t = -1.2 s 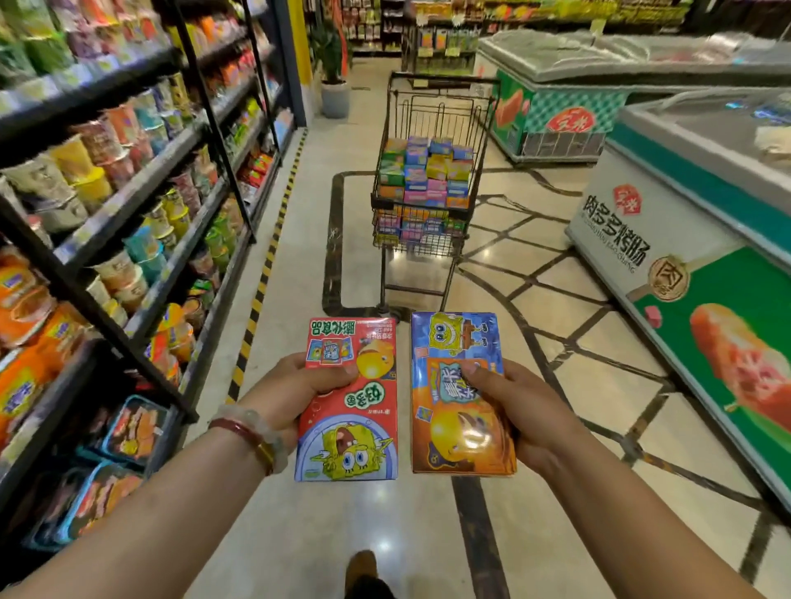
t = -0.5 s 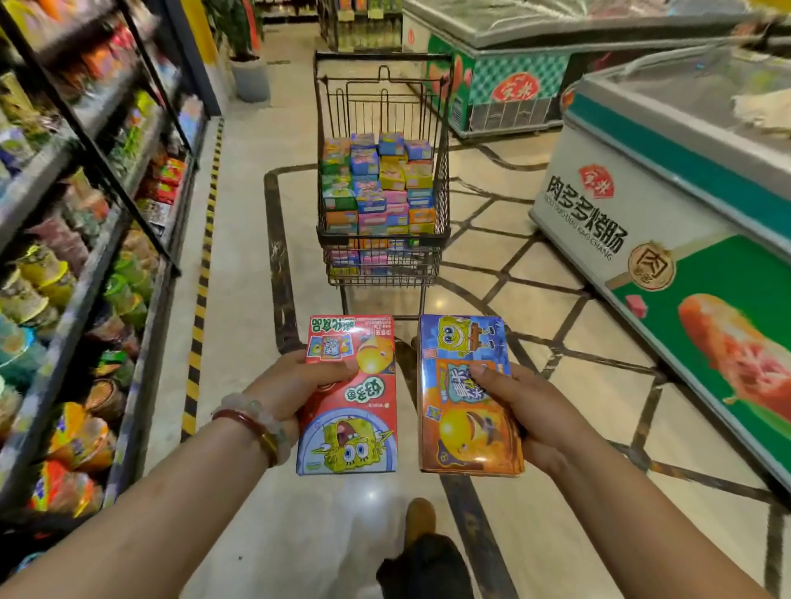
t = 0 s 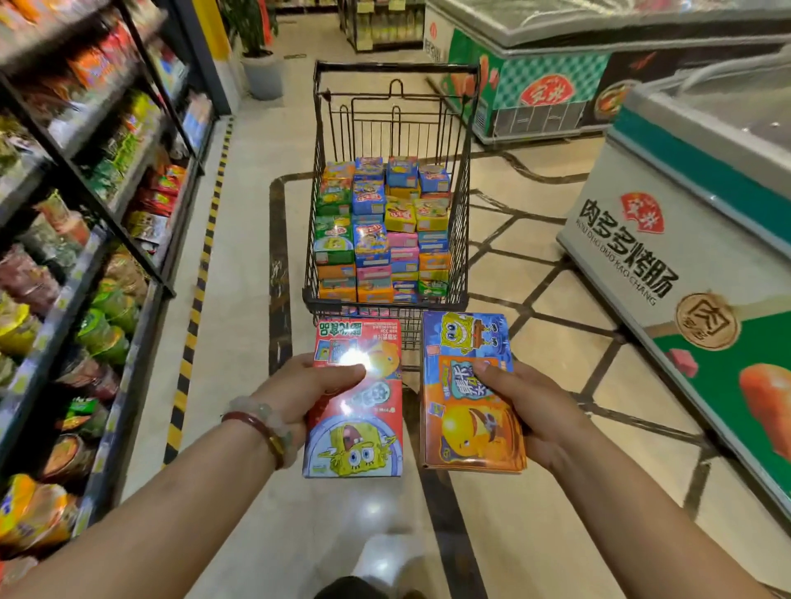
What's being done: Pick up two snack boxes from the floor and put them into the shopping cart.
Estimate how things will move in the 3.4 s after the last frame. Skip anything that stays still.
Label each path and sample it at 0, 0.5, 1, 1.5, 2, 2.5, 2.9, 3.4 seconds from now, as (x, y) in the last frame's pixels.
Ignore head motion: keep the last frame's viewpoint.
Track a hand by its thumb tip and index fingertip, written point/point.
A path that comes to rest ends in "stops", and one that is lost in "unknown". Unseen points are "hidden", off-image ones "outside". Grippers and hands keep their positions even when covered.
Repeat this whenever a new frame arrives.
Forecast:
red SpongeBob snack box: (356, 398) (351, 267) (370, 210) (399, 184) (408, 188) (411, 196) (403, 191) (403, 191)
blue and orange SpongeBob snack box: (470, 390) (437, 269) (441, 209) (438, 191) (436, 197) (436, 204) (431, 199) (431, 199)
left hand: (365, 366)/(365, 362) (356, 246)/(356, 247) (376, 189)/(372, 195) (402, 162)/(390, 171) (402, 174)/(385, 164) (399, 189)/(403, 168) (415, 181)/(405, 175) (402, 177)/(397, 169)
right hand: (470, 358)/(459, 358) (436, 247)/(433, 257) (443, 188)/(439, 202) (439, 180)/(439, 184) (437, 185)/(447, 187) (438, 199)/(442, 190) (424, 195)/(430, 203) (422, 181)/(427, 174)

